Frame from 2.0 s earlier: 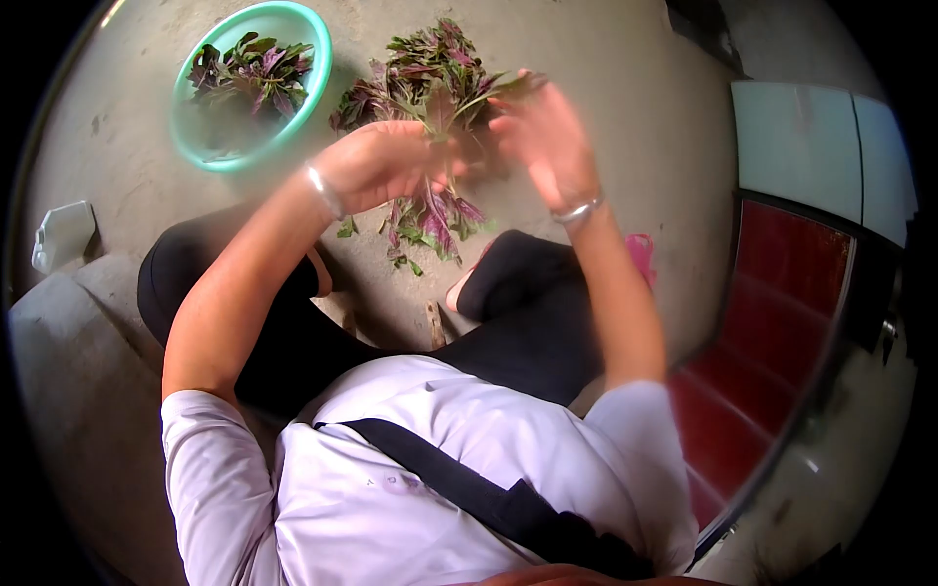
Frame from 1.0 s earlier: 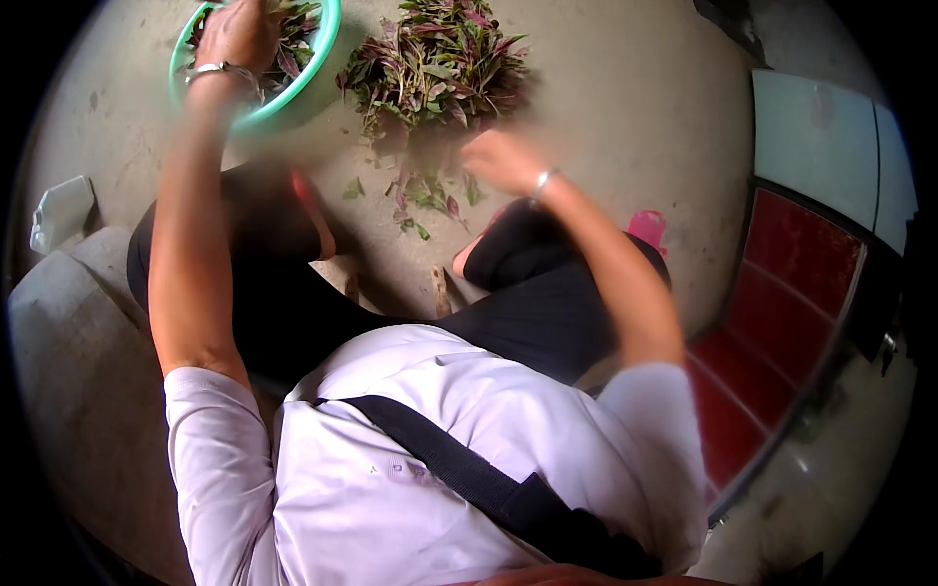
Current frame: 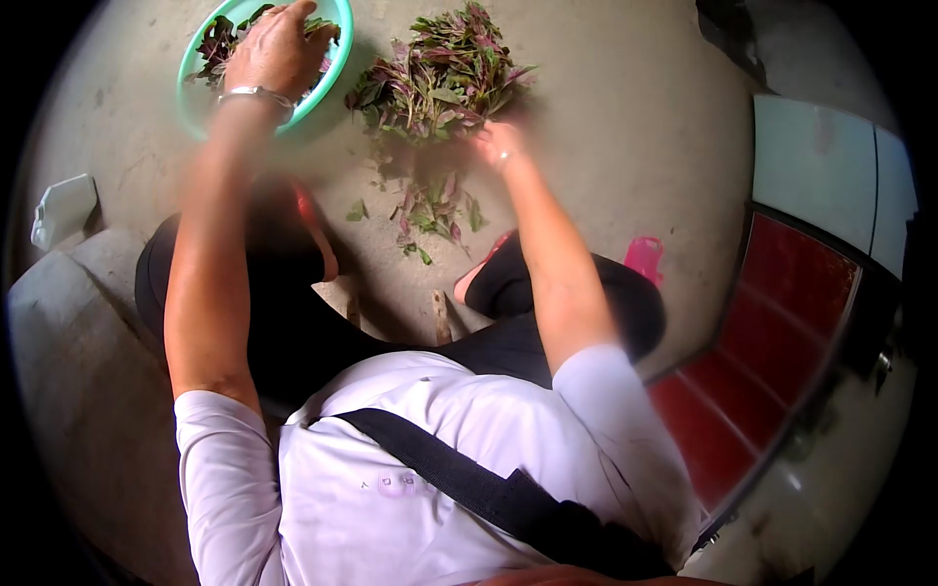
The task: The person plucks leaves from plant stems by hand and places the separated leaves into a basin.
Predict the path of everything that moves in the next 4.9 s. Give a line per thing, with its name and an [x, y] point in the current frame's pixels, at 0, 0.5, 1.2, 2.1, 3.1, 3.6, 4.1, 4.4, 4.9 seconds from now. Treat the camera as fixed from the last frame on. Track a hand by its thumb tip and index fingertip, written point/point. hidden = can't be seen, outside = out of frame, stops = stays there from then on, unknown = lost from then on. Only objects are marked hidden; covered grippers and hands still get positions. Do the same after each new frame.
branched purple-green amaranth stem: [476, 100] [471, 87] [504, 60] [491, 48] [524, 108] [511, 121] [516, 127] [519, 130] [520, 134]
left hand: [326, 26]/[309, 6] [338, 31]/[326, 12] [469, 110]/[478, 101] [499, 128]/[512, 109] [498, 157]/[510, 147] [487, 152]/[492, 139] [498, 156]/[495, 154] [496, 155]/[493, 163] [489, 163]/[500, 168]
right hand: [486, 121]/[484, 124] [476, 122]/[473, 127] [529, 154]/[528, 156] [526, 154]/[524, 144] [634, 151]/[590, 119] [614, 177]/[571, 131] [587, 170]/[585, 133] [604, 137]/[595, 121] [617, 129]/[601, 116]

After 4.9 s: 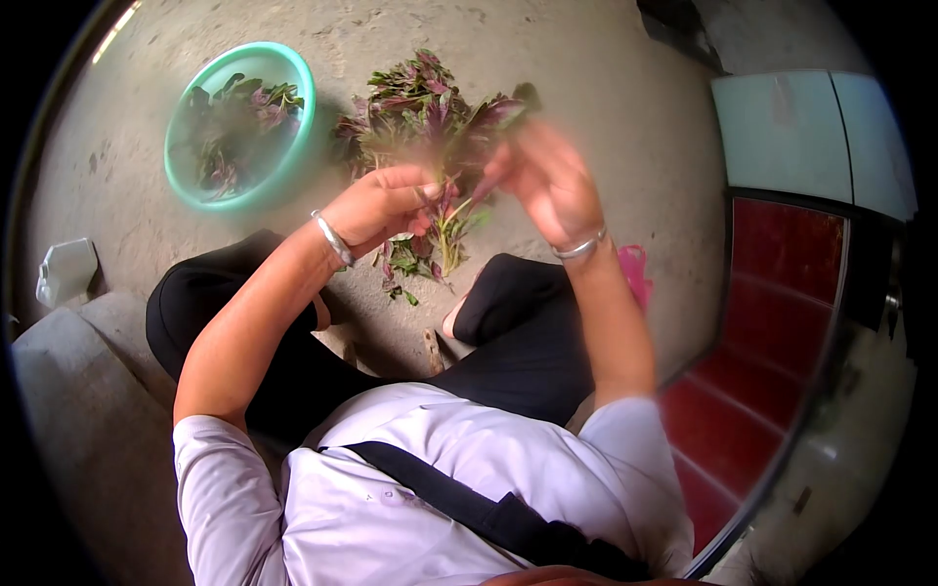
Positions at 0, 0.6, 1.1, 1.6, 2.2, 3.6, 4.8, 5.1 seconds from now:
left hand: [433, 191]/[444, 194] [440, 203]/[445, 211] [450, 206]/[446, 216] [446, 201]/[449, 203] [432, 188]/[430, 184] [432, 169]/[429, 168] [416, 152]/[418, 155] [421, 158]/[423, 162]
right hand: [530, 137]/[514, 129] [527, 127]/[513, 135] [510, 141]/[508, 136] [513, 136]/[509, 131] [505, 181]/[504, 164] [486, 166]/[480, 144] [496, 155]/[488, 141] [500, 147]/[490, 139]

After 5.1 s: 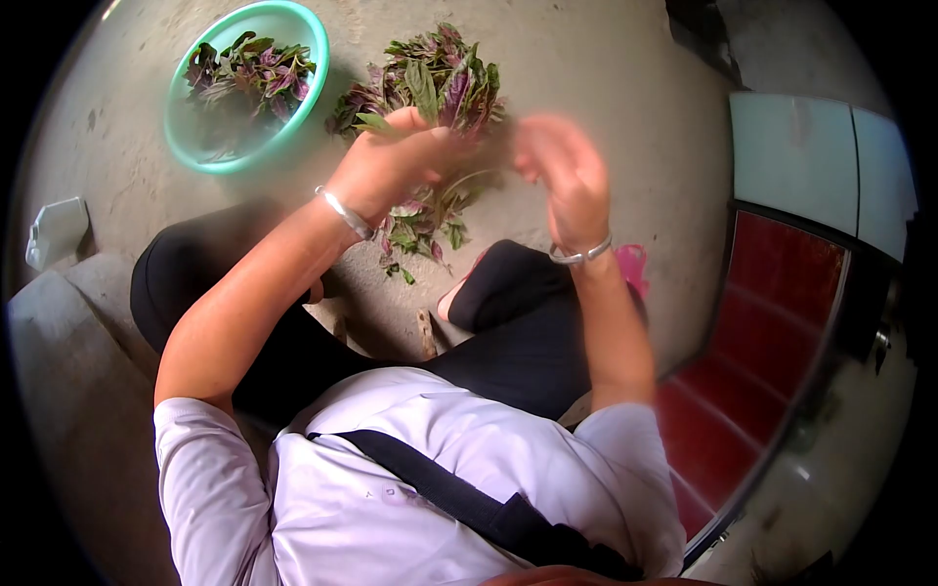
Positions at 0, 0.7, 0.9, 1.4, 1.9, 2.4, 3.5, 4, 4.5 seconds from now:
branched purple-green amaranth stem: [487, 152] [491, 162] [493, 163] [491, 164] [481, 174] [483, 169] [489, 162] stops
handful of purple-green amaranth leaves: [443, 100] [458, 115] [461, 117] [459, 119] [457, 118] [450, 118] [460, 123] [452, 117] [440, 102]
left hand: [447, 135]/[449, 139] [461, 154]/[466, 153] [472, 163]/[473, 154] [484, 171]/[485, 156] [465, 158]/[468, 158] [459, 147]/[463, 152] [475, 166]/[462, 172] [455, 142]/[454, 155] [423, 103]/[446, 115]
right hand: [536, 135]/[525, 124] [512, 138]/[508, 137] [516, 135]/[511, 138] [505, 137]/[504, 146] [489, 149]/[489, 151] [494, 165]/[486, 152] [509, 147]/[513, 165] [514, 154]/[514, 159] [550, 124]/[539, 117]

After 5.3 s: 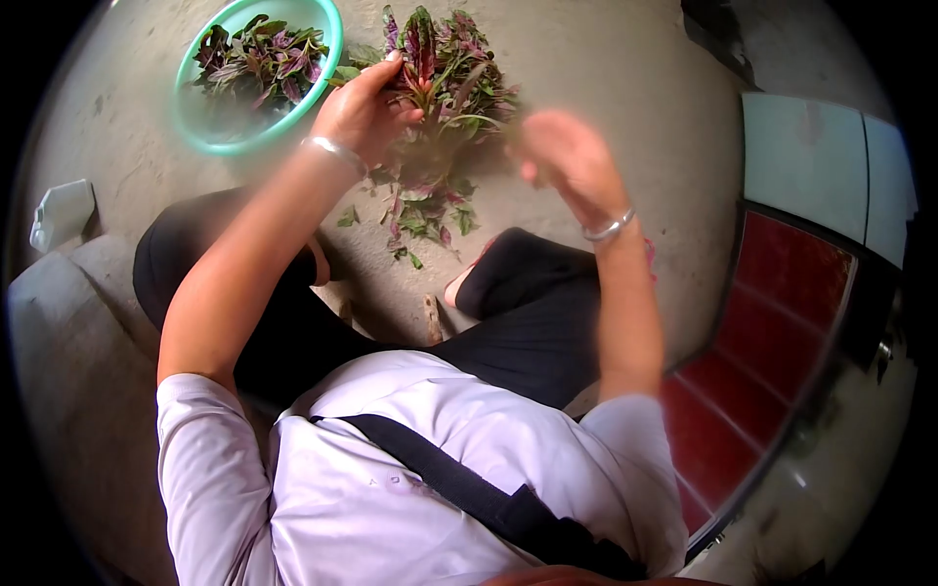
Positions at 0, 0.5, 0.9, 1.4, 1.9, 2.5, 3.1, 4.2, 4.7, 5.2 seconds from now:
branched purple-green amaranth stem: [466, 123] [450, 122] [453, 110] [465, 97] [490, 70] [490, 67] [460, 93] hidden hidden hidden
handful of purple-green amaranth leaves: [410, 59] [392, 43] [383, 43] hidden hidden hidden hidden hidden hidden hidden
amaranth stem with broad green leaves: hidden hidden hidden hidden hidden hidden hidden hidden [426, 152] [443, 131]
left hand: [393, 55]/[416, 69] [381, 45]/[398, 48] [373, 41]/[386, 45] [422, 53]/[446, 73] [435, 78]/[466, 105] [437, 141]/[454, 143] [435, 130]/[463, 112] [421, 111]/[426, 98] [308, 56]/[310, 44] [375, 110]/[389, 99]
right hand: [536, 133]/[518, 127] [517, 159]/[491, 153] [486, 185]/[476, 170] [502, 135]/[488, 148] [526, 126]/[512, 136] [527, 125]/[513, 134] [498, 153]/[492, 165] [489, 131]/[471, 141] [428, 175]/[425, 176] [479, 154]/[466, 160]

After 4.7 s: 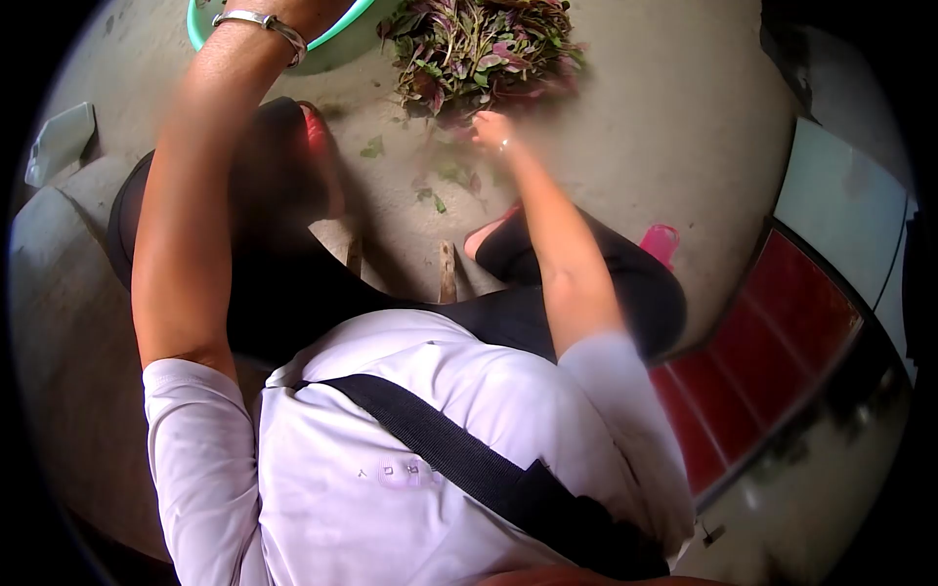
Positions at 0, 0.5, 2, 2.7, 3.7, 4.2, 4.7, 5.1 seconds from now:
amaranth stem with broad green leaves: [476, 91] [517, 78] [615, 96] [612, 113] [644, 117] [657, 105] [628, 88] [578, 103]
left hand: outside [446, 37]/[465, 27] [577, 110]/[579, 117] [531, 74]/[510, 78] [544, 141]/[544, 143] [560, 125]/[574, 112] [560, 119]/[563, 126] [551, 94]/[550, 102]
right hand: [474, 117]/[470, 117] [554, 115]/[537, 117] [617, 135]/[601, 130] [659, 129]/[639, 127] [696, 133]/[678, 123] [666, 132]/[653, 126] [604, 129]/[609, 119] [589, 143]/[600, 121]

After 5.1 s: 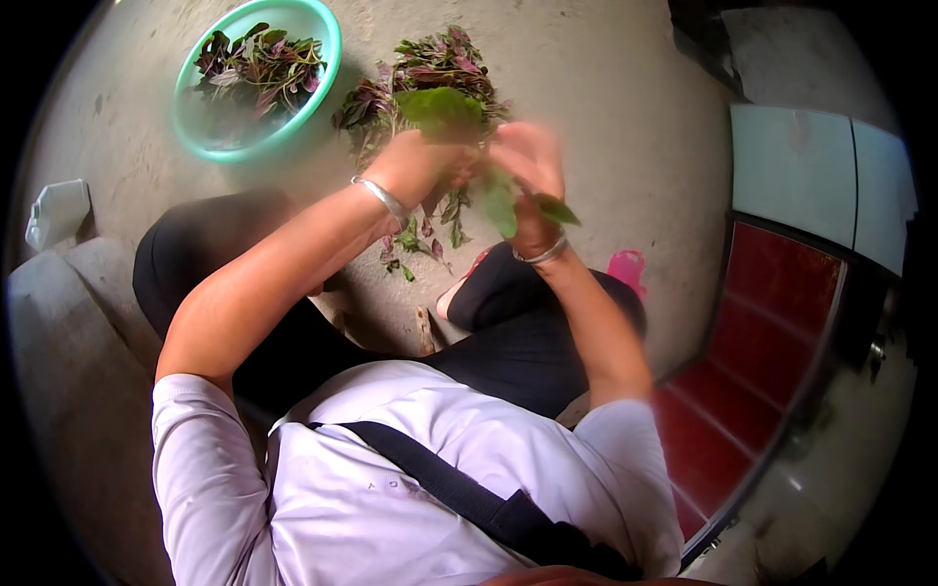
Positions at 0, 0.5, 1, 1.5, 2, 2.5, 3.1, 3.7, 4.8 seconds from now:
amaranth stem with broad green leaves: [478, 144] [492, 127] [484, 121] [486, 127] [488, 136] [480, 128] [478, 162] [473, 162] [324, 79]
left hand: [460, 143]/[462, 150] [483, 146]/[483, 138] [467, 136]/[474, 133] [480, 144]/[474, 141] [499, 173]/[494, 172] [475, 163]/[471, 161] [466, 164]/[460, 164] [458, 157]/[461, 164] [304, 51]/[312, 55]
right hand: [488, 169]/[493, 150] [491, 159]/[498, 152] [499, 152]/[498, 140] [505, 149]/[510, 139] [508, 153]/[506, 136] [503, 143]/[511, 135] [495, 164]/[493, 162] [499, 164]/[495, 162] [501, 158]/[496, 146]

